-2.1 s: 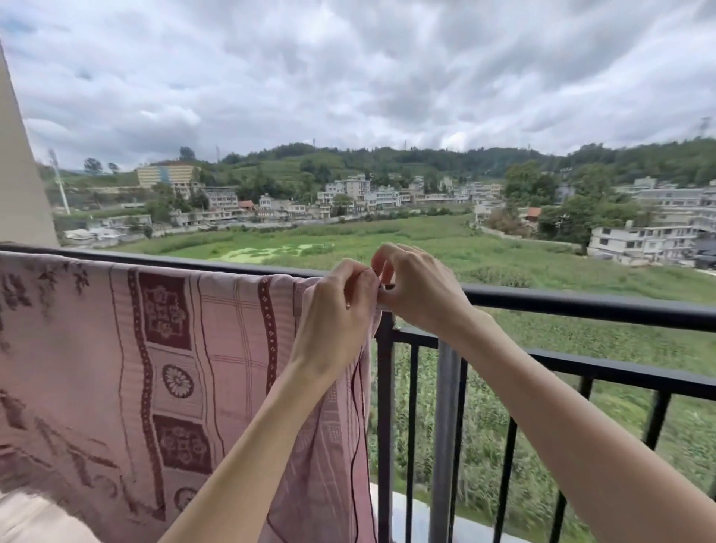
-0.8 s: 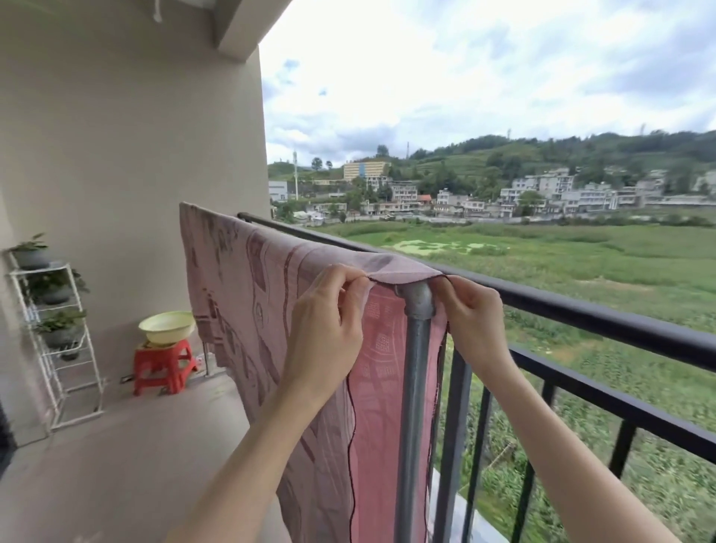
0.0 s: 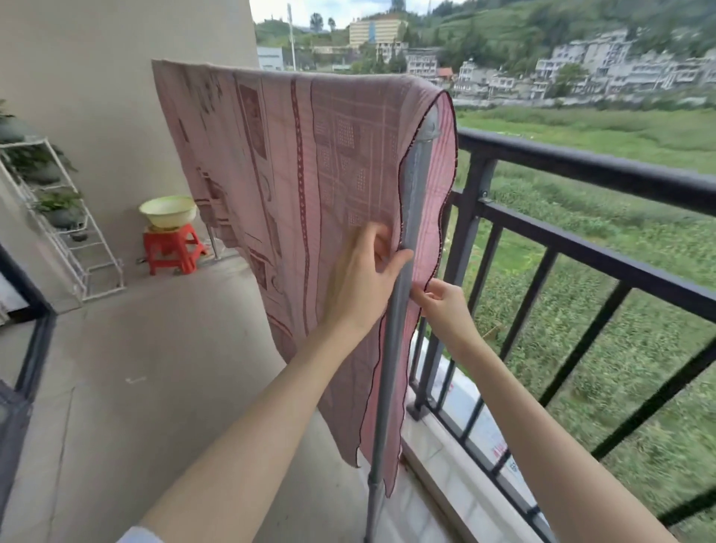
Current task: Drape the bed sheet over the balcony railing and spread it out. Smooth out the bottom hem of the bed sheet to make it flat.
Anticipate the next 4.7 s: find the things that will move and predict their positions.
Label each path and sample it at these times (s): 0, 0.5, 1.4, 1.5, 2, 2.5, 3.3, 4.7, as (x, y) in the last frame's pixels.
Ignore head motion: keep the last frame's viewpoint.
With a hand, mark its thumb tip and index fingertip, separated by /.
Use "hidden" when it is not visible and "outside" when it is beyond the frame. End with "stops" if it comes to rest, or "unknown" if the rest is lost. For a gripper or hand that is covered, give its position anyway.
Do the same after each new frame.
pink patterned bed sheet: (308, 213) (281, 192) (270, 235) (270, 235) (270, 235) (332, 384) (345, 387) (347, 391)
left hand: (414, 247)/(396, 239) (320, 271)/(320, 270) (240, 404)/(254, 390) (219, 409)/(235, 397) (212, 419)/(226, 409) (284, 424)/(285, 424) (296, 444)/(308, 428) (298, 433)/(309, 428)
right hand: (408, 281)/(401, 295) (370, 311)/(363, 321) (299, 442)/(297, 446) (280, 447)/(283, 450) (259, 458)/(268, 459) (305, 445)/(316, 445) (327, 458)/(326, 457) (325, 472)/(328, 469)

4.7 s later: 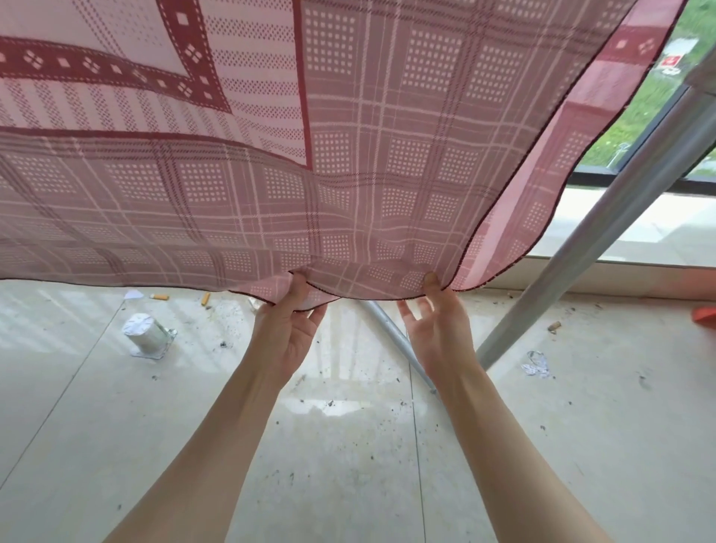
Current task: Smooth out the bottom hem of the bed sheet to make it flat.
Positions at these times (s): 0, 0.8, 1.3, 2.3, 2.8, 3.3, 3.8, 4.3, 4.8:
pink patterned bed sheet: (313, 140) (274, 158) (266, 149) (245, 130) (227, 108) (212, 82) (221, 78) (213, 81) (187, 118)
left hand: (305, 275)/(305, 261) (280, 328)/(282, 327) (246, 300)/(252, 299) (126, 260)/(135, 261) (48, 246)/(88, 229) (128, 238)/(155, 222) (141, 229)/(166, 218) (123, 205)/(130, 187) (66, 275)/(96, 262)
right hand: (421, 277)/(426, 263) (424, 274)/(422, 270) (426, 270)/(420, 260) (440, 223)/(430, 219) (433, 205)/(423, 206) (441, 203)/(430, 205) (453, 200)/(444, 206) (447, 200)/(443, 208) (370, 222)/(379, 233)

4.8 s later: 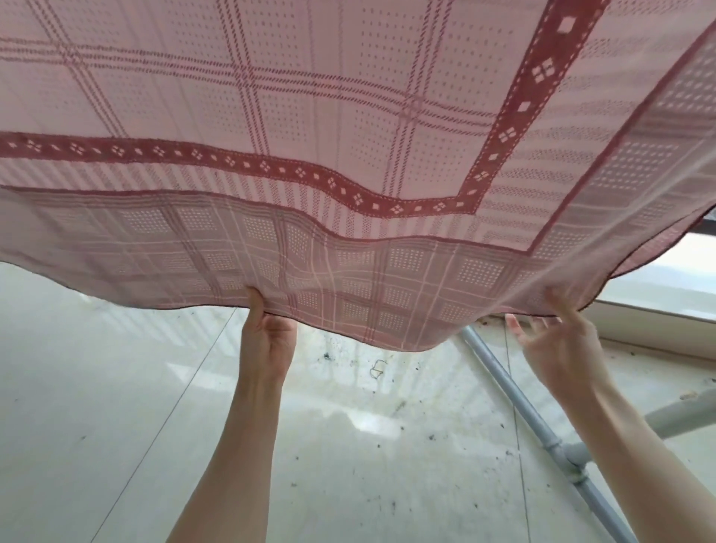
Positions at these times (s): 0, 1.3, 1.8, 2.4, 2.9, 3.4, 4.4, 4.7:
pink patterned bed sheet: (352, 151) (424, 170) (422, 166) (437, 169) (428, 177) (427, 175) (379, 159) (340, 112)
left hand: (256, 290)/(267, 276) (323, 326)/(346, 299) (321, 350)/(321, 318) (309, 344)/(305, 320) (308, 365)/(311, 345) (332, 364)/(336, 348) (254, 304)/(269, 281) (220, 308)/(227, 297)
right hand: (545, 274)/(530, 279) (541, 358)/(531, 331) (588, 360)/(576, 340) (640, 365)/(632, 350) (638, 359)/(638, 346) (636, 342)/(641, 333) (457, 328)/(464, 321) (452, 306)/(454, 302)

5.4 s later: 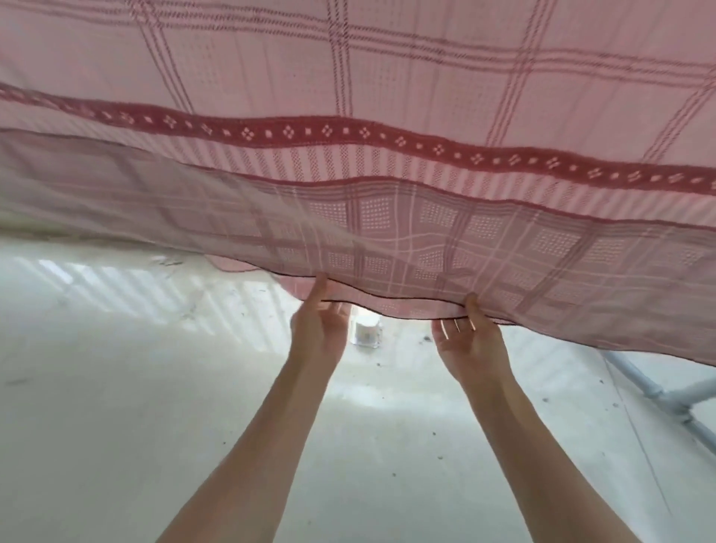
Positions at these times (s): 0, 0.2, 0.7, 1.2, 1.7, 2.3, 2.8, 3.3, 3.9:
pink patterned bed sheet: (369, 151) (379, 160) (414, 155) (419, 168) (409, 172) (397, 159) (342, 127) (227, 84) (129, 122)
left hand: (333, 278)/(337, 265) (307, 270)/(308, 268) (318, 265)/(321, 259) (321, 287)/(322, 278) (321, 292)/(323, 284) (335, 294)/(328, 300) (217, 272)/(226, 265) (56, 261)/(64, 251) (88, 276)/(90, 264)
right hand: (460, 293)/(461, 289) (456, 289)/(456, 283) (455, 297)/(459, 303) (441, 299)/(437, 297) (434, 296)/(432, 291) (404, 308)/(404, 295) (386, 314)/(384, 305) (372, 297)/(371, 295) (180, 282)/(189, 272)

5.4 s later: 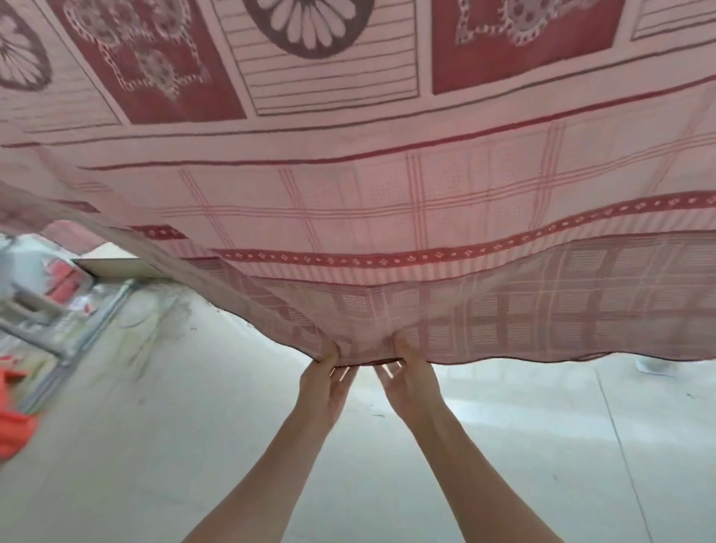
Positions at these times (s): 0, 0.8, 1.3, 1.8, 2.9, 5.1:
pink patterned bed sheet: (375, 168) (295, 197) (253, 201) (230, 206) (177, 229) (54, 190)
left hand: (340, 345)/(345, 334) (302, 319)/(309, 305) (221, 290)/(230, 280) (232, 331)/(231, 324) (173, 329)/(172, 320) (42, 272)/(62, 260)
right hand: (386, 338)/(388, 322) (358, 331)/(356, 323) (325, 316)/(326, 312) (293, 324)/(292, 319) (212, 323)/(213, 317) (115, 281)/(129, 290)

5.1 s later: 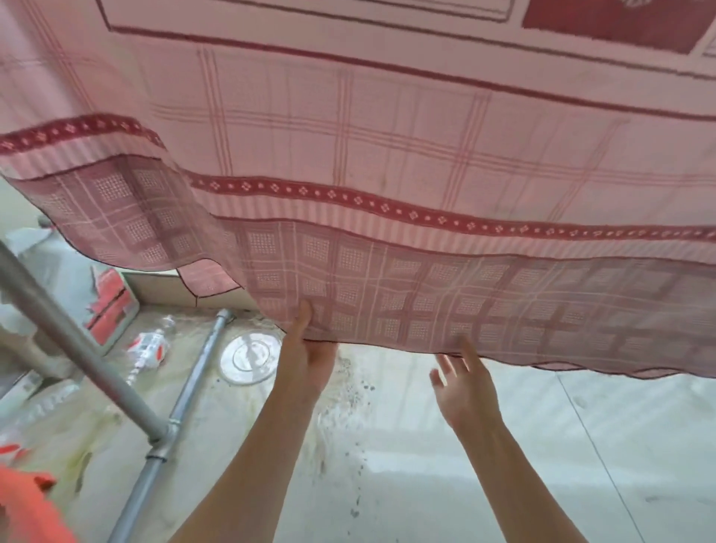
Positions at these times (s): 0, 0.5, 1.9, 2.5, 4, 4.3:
pink patterned bed sheet: (386, 168) (328, 179) (311, 201) (324, 192) (291, 176) (277, 182)
left hand: (314, 296)/(320, 277) (260, 278)/(276, 276) (229, 337)/(228, 334) (246, 343)/(241, 337) (165, 327)/(174, 312) (143, 349)/(133, 336)
right hand: (466, 321)/(449, 335) (407, 314)/(406, 313) (354, 322)/(351, 319) (365, 336)/(359, 325) (319, 322)/(320, 312) (295, 324)/(290, 316)

